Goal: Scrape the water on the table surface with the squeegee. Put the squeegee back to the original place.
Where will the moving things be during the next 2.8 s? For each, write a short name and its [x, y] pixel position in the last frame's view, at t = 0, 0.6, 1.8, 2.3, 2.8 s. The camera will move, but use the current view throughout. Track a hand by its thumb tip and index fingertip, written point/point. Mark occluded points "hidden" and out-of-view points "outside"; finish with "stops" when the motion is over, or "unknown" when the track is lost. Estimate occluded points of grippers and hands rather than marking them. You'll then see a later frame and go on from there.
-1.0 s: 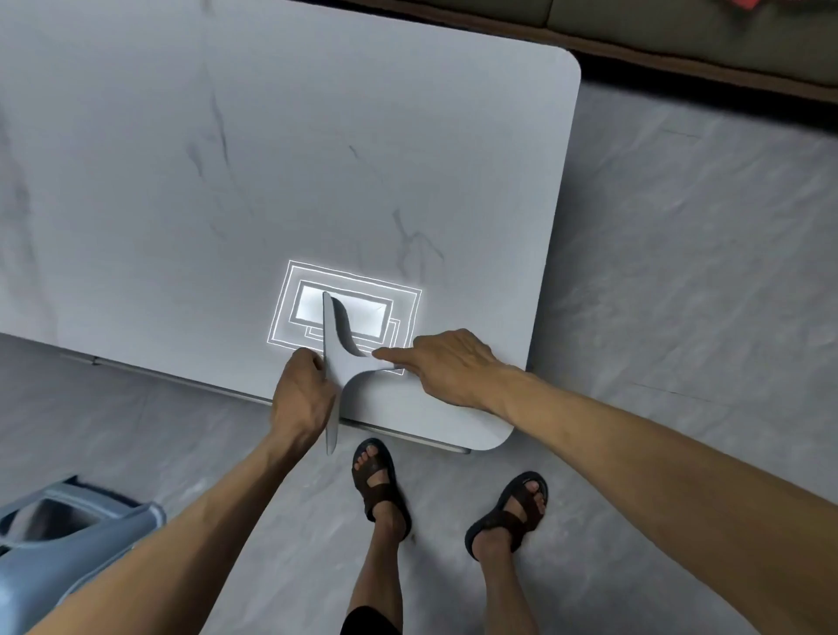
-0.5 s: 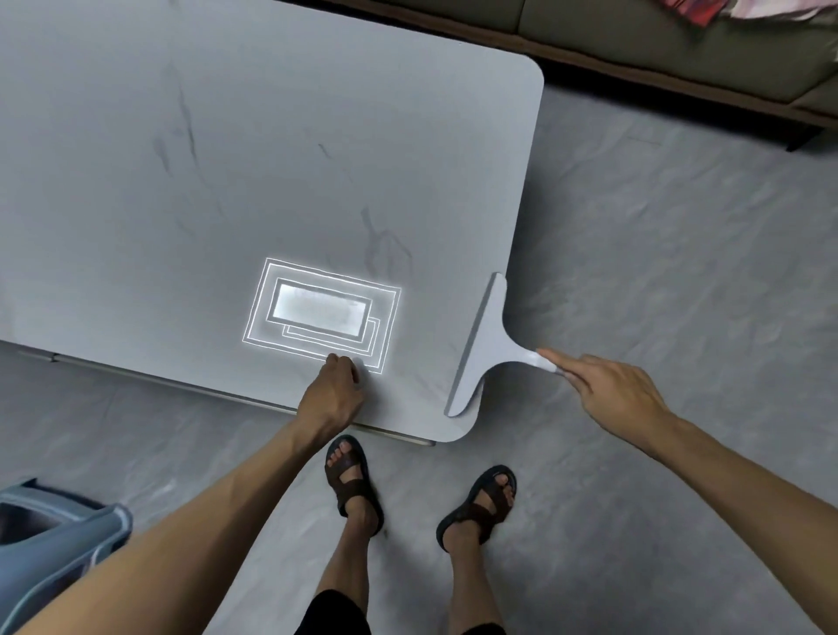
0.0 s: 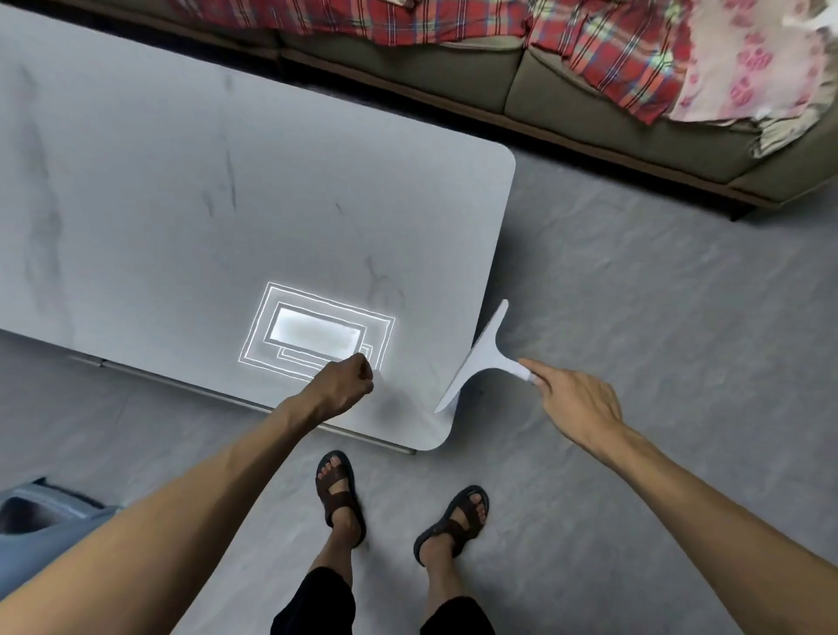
white squeegee: [486, 355] [214, 287] hidden outside outside
left hand: [367, 383]/[366, 381] [180, 396]/[193, 406] unknown
right hand: [537, 373]/[525, 355] [259, 340]/[244, 356] unknown

